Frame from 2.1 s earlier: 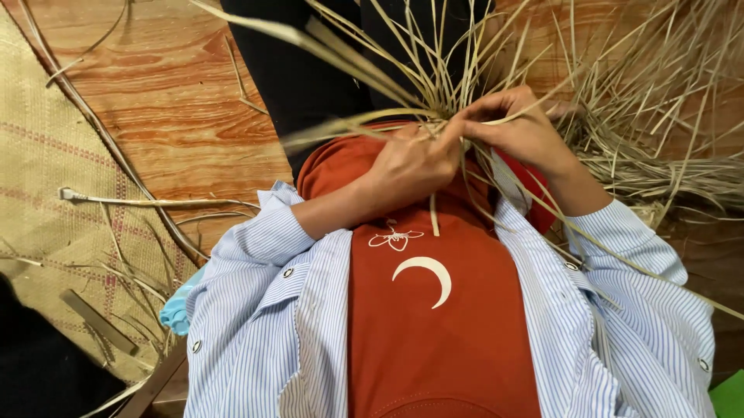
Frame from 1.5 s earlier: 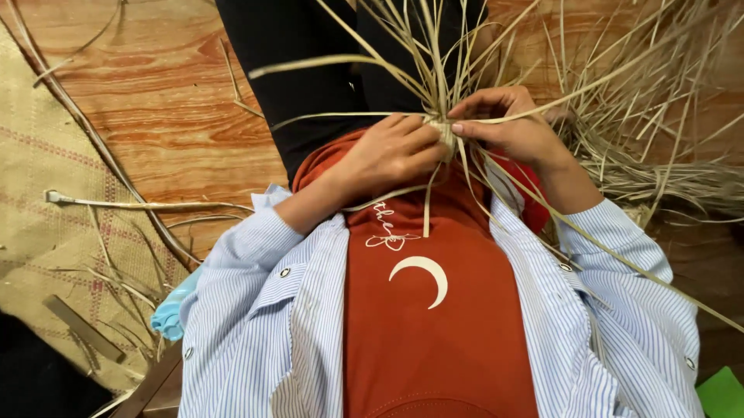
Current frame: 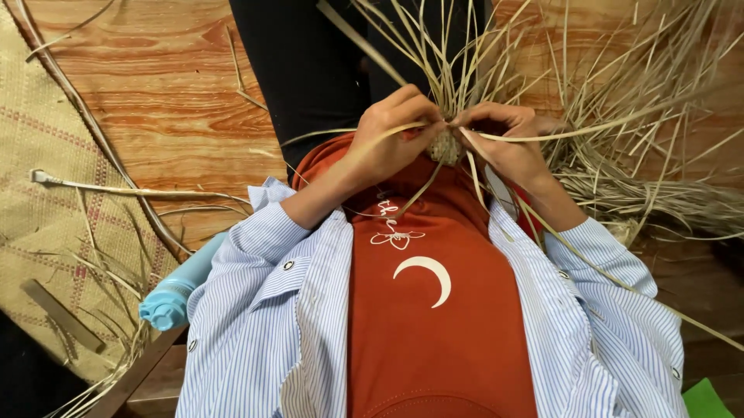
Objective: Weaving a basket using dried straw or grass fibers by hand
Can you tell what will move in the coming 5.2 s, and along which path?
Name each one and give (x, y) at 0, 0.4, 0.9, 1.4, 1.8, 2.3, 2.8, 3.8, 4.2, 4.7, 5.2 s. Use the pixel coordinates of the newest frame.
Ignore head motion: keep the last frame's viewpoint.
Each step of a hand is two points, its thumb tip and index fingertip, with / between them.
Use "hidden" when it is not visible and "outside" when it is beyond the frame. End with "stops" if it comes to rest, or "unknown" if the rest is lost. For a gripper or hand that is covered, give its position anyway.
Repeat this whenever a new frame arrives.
left hand: (442, 130)/(435, 122) (438, 140)/(447, 134) (445, 147)/(424, 164) (444, 160)/(437, 167) (446, 168)/(436, 172) (443, 138)/(434, 132) (437, 136)/(432, 129) (448, 129)/(451, 124) (448, 125)/(452, 120) (444, 133)/(451, 131) (454, 160)/(448, 160)

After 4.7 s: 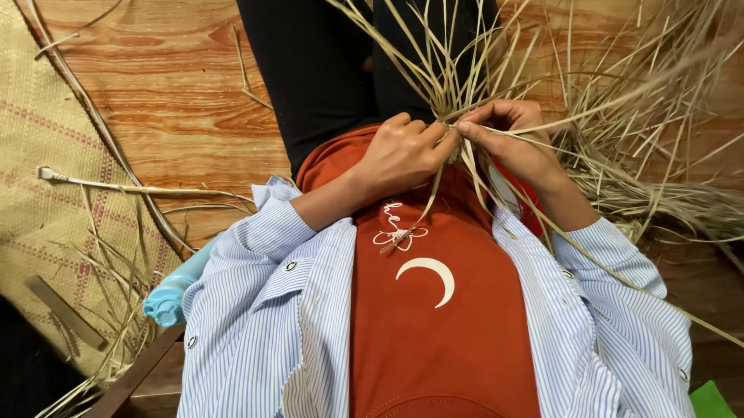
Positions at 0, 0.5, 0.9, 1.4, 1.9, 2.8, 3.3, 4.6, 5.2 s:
left hand: (444, 134)/(451, 132) (453, 161)/(448, 161) (440, 95)/(453, 95) (431, 122)/(434, 122) (447, 169)/(445, 170) (449, 128)/(461, 131) (450, 120)/(452, 112) (443, 165)/(453, 136) (439, 126)/(455, 107)
right hand: (456, 129)/(463, 123) (452, 131)/(458, 120) (456, 147)/(448, 134) (454, 141)/(452, 132) (449, 133)/(460, 124) (453, 131)/(461, 125) (459, 127)/(467, 124) (458, 126)/(461, 126) (453, 135)/(454, 132)

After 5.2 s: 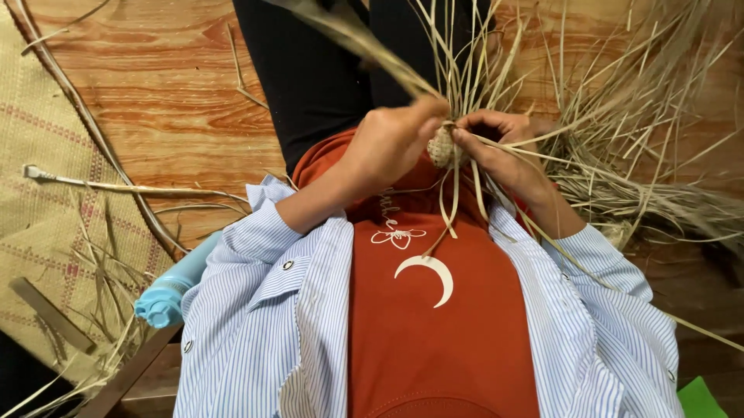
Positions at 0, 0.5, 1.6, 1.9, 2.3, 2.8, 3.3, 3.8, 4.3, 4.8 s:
small partly woven straw basket with long loose strands: (445, 144) (446, 143) (447, 124) (455, 85) (439, 43) (436, 67) (427, 83) (435, 94) (439, 118) (449, 114)
left hand: (436, 125)/(451, 106) (441, 150)/(433, 157) (443, 156)/(458, 118) (463, 111)/(475, 66) (418, 36)/(428, 60) (441, 42)/(440, 54) (447, 87)/(447, 84) (454, 110)/(454, 98) (424, 122)/(425, 103) (439, 108)/(435, 95)
right hand: (449, 134)/(451, 131) (445, 131)/(450, 128) (430, 152)/(450, 105) (444, 94)/(485, 50) (402, 124)/(520, 22) (505, 150)/(503, 130) (690, 217)/(661, 225) (462, 113)/(447, 96) (460, 112)/(452, 106) (466, 110)/(458, 102)

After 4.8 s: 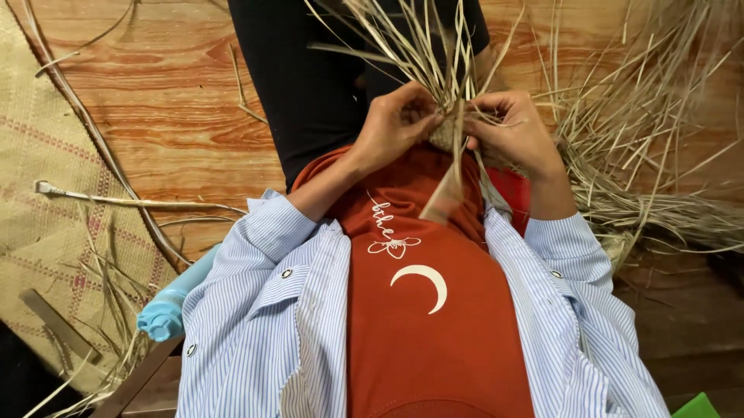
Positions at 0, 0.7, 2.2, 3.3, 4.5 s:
left hand: (438, 121)/(433, 110) (445, 120)/(448, 111) (449, 122)/(450, 122) (436, 114)/(436, 110) (446, 124)/(445, 123)
right hand: (464, 123)/(456, 116) (453, 126)/(460, 106) (449, 117)/(456, 113) (454, 123)/(451, 113) (450, 118)/(453, 105)

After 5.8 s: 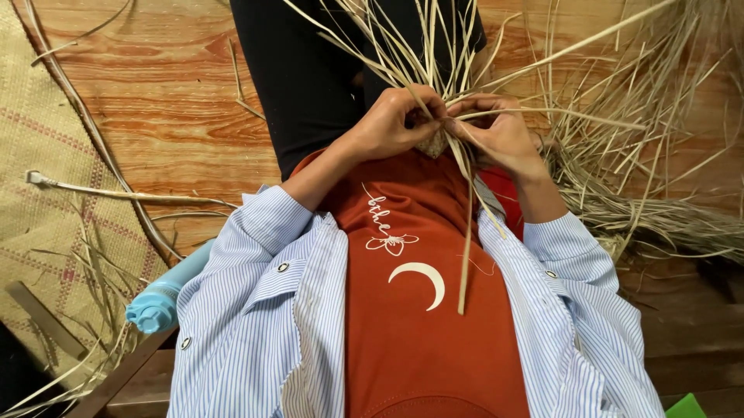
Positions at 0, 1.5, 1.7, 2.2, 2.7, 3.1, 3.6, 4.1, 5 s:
small partly woven straw basket with long loose strands: (435, 137) (433, 136) (431, 134) (434, 130) (433, 132) (440, 131) (444, 124) (439, 130) (440, 33)
left hand: (438, 123)/(445, 117) (428, 128)/(433, 123) (438, 120)/(426, 115) (430, 112)/(439, 103) (434, 117)/(444, 102) (428, 113)/(447, 105) (435, 143)/(448, 122) (417, 135)/(411, 122) (443, 82)/(446, 22)
right hand: (443, 125)/(448, 115) (441, 132)/(441, 120) (440, 131)/(440, 124) (444, 124)/(448, 116) (444, 126)/(444, 118) (448, 118)/(451, 114) (455, 108)/(458, 116) (453, 127)/(456, 117) (430, 78)/(578, 2)

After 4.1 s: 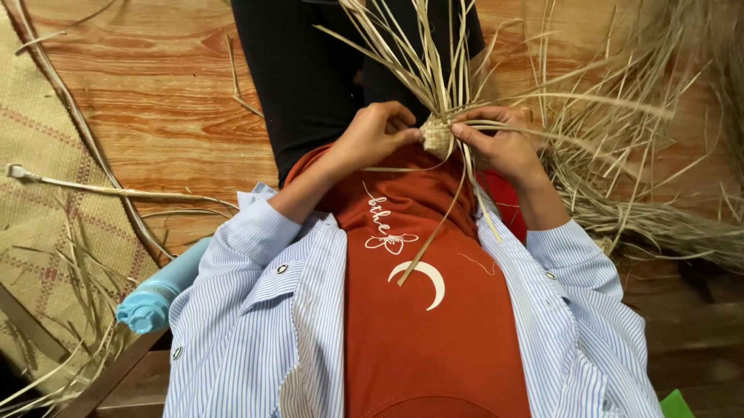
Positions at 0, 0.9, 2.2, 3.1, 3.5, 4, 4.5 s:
small partly woven straw basket with long loose strands: (439, 134) (444, 37) outside outside (438, 26) (435, 105) (436, 105)
left hand: (417, 138)/(412, 125) (446, 85)/(451, 27) (453, 38)/outside outside (460, 59)/(438, 21) (419, 109)/(434, 95) (429, 102)/(432, 60)
right hand: (453, 130)/(456, 121) (435, 80)/(582, 10) (452, 149)/(451, 125) outside (459, 22)/(463, 1) (443, 103)/(448, 87) (447, 109)/(447, 77)

